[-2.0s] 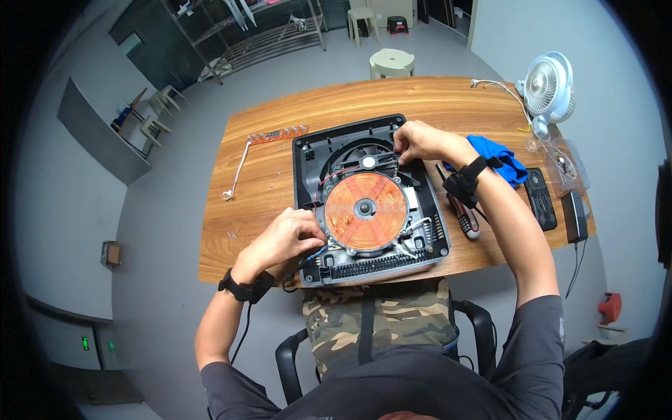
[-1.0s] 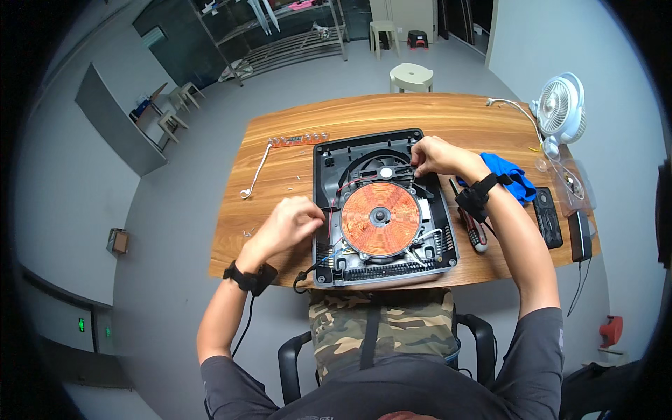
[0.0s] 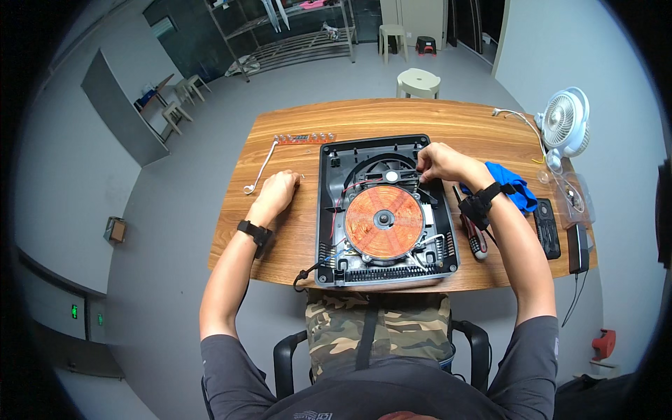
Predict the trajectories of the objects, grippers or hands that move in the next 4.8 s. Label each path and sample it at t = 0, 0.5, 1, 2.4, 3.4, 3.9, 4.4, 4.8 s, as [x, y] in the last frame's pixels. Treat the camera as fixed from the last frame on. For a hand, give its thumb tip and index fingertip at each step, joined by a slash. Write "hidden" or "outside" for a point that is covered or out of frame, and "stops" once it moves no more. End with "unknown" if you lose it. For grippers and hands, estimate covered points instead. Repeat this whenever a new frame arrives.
red and black handled screwdriver: [470, 233] [470, 233] [470, 233] [437, 184] [441, 183] [451, 159] [450, 139] [438, 144]
small metal screw: hidden hidden hidden [372, 186] [382, 184] [398, 177] hidden hidden
left hand: [292, 185]/[295, 183] [299, 187]/[301, 182] [331, 184]/[331, 179] [368, 185]/[371, 178] [377, 183]/[378, 178] [392, 179]/[392, 174] [382, 179]/[399, 175] [395, 181]/[395, 180]
right hand: [422, 182]/[423, 171] [421, 180]/[419, 170] [452, 182]/[458, 178] [446, 198]/[437, 179] [450, 196]/[441, 177] [462, 158]/[464, 141] [450, 137]/[453, 113] [439, 143]/[442, 120]

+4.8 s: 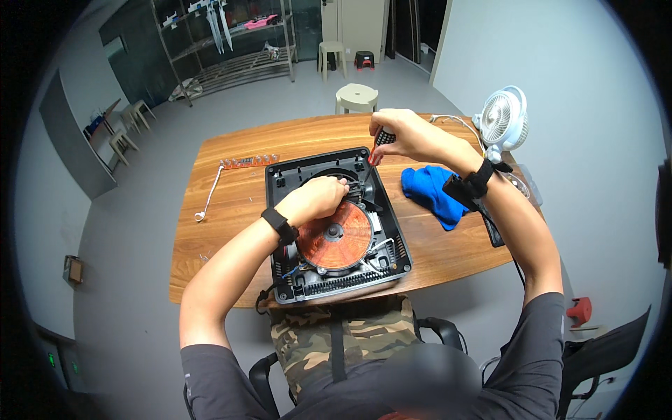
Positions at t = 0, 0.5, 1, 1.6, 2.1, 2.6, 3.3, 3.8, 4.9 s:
right hand: [378, 154]/[379, 132] [368, 156]/[369, 133] [354, 134]/[378, 130] [364, 121]/[382, 119] [359, 126]/[375, 120] [360, 122]/[377, 122] [366, 134]/[378, 127] [355, 135]/[373, 129] [359, 128]/[384, 129]

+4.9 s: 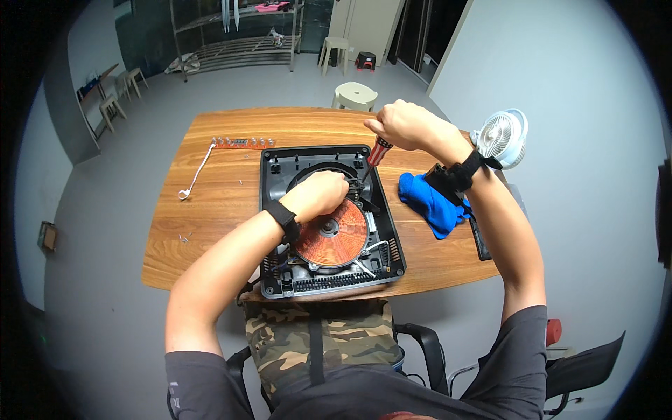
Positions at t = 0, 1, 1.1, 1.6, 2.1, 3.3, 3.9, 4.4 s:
red and black handled screwdriver: [377, 153] [378, 155] [377, 154] [377, 155] [376, 156] [376, 157] [374, 157] [354, 140]
left hand: [343, 188]/[334, 191] [336, 193]/[331, 196] [334, 193]/[330, 196] [344, 187]/[333, 191] [335, 194]/[329, 196] [240, 185]/[238, 187] [243, 183]/[242, 181] [284, 184]/[285, 176]
right hand: [369, 123]/[393, 129] [371, 130]/[387, 131] [367, 129]/[386, 132] [374, 131]/[391, 129] [372, 139]/[392, 134] [376, 147]/[391, 139] [373, 145]/[388, 137] [359, 126]/[371, 117]

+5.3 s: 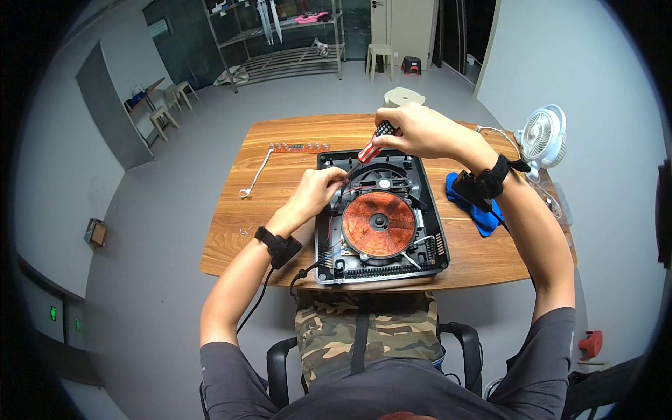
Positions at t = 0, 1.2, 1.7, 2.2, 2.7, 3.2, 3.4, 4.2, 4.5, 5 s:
red and black handled screwdriver: [370, 151] [371, 155] [364, 158] stops
left hand: [342, 183]/[345, 176] [336, 196]/[351, 186] [338, 198]/[353, 188] [335, 197]/[352, 189] stops
right hand: [375, 144]/[384, 129] [370, 152]/[382, 134] [362, 149]/[374, 131] [350, 131]/[374, 130] [348, 133]/[368, 134] [351, 127]/[355, 116] [351, 133]/[352, 125] [349, 132]/[359, 126] [342, 136]/[357, 129] [344, 137]/[367, 128]

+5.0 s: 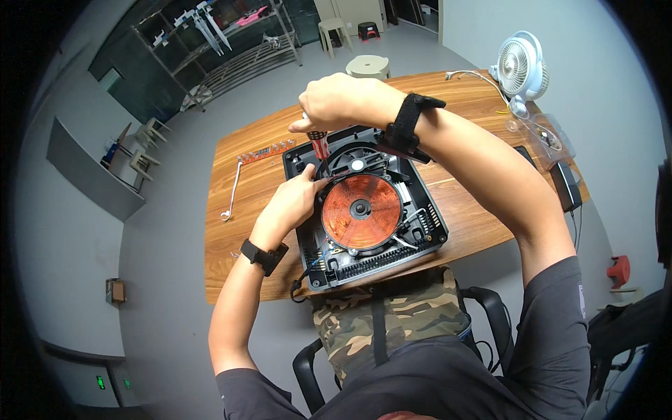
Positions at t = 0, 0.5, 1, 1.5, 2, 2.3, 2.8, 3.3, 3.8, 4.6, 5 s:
right hand: [293, 133]/[318, 114] [294, 133]/[297, 126] [305, 133]/[315, 114] [311, 131]/[310, 121] [306, 141]/[306, 125] [305, 136]/[313, 126] [307, 134]/[308, 119] [312, 137]/[323, 122] [322, 135]/[338, 120] [302, 139]/[313, 125] [307, 142]/[325, 133]

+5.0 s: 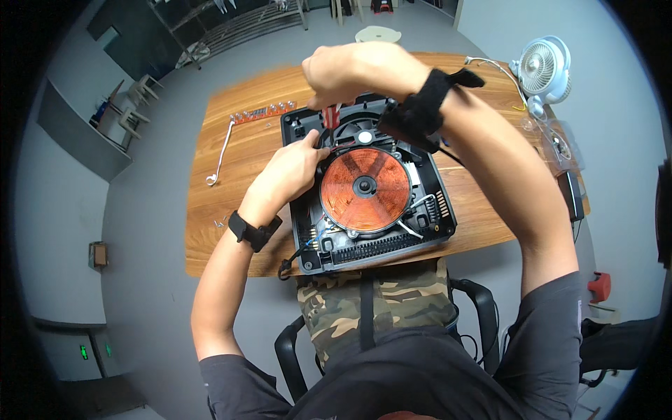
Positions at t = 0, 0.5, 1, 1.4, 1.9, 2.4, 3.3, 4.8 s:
red and black handled screwdriver: [331, 117] [327, 120] [329, 123] [331, 121] [370, 79] [451, 123] [442, 153] [450, 159]
left hand: [308, 163]/[327, 151] [308, 164]/[325, 152] [309, 163]/[326, 152] [306, 161]/[325, 151] [307, 163]/[326, 149] [314, 163]/[328, 150] [292, 159]/[310, 131] [239, 122]/[242, 111]
right hand: [314, 106]/[335, 98] [324, 110]/[329, 99] [322, 114]/[332, 103] [322, 117]/[332, 101] [378, 68]/[392, 62] [455, 122]/[463, 118] [445, 166]/[444, 137] [466, 151]/[462, 121]

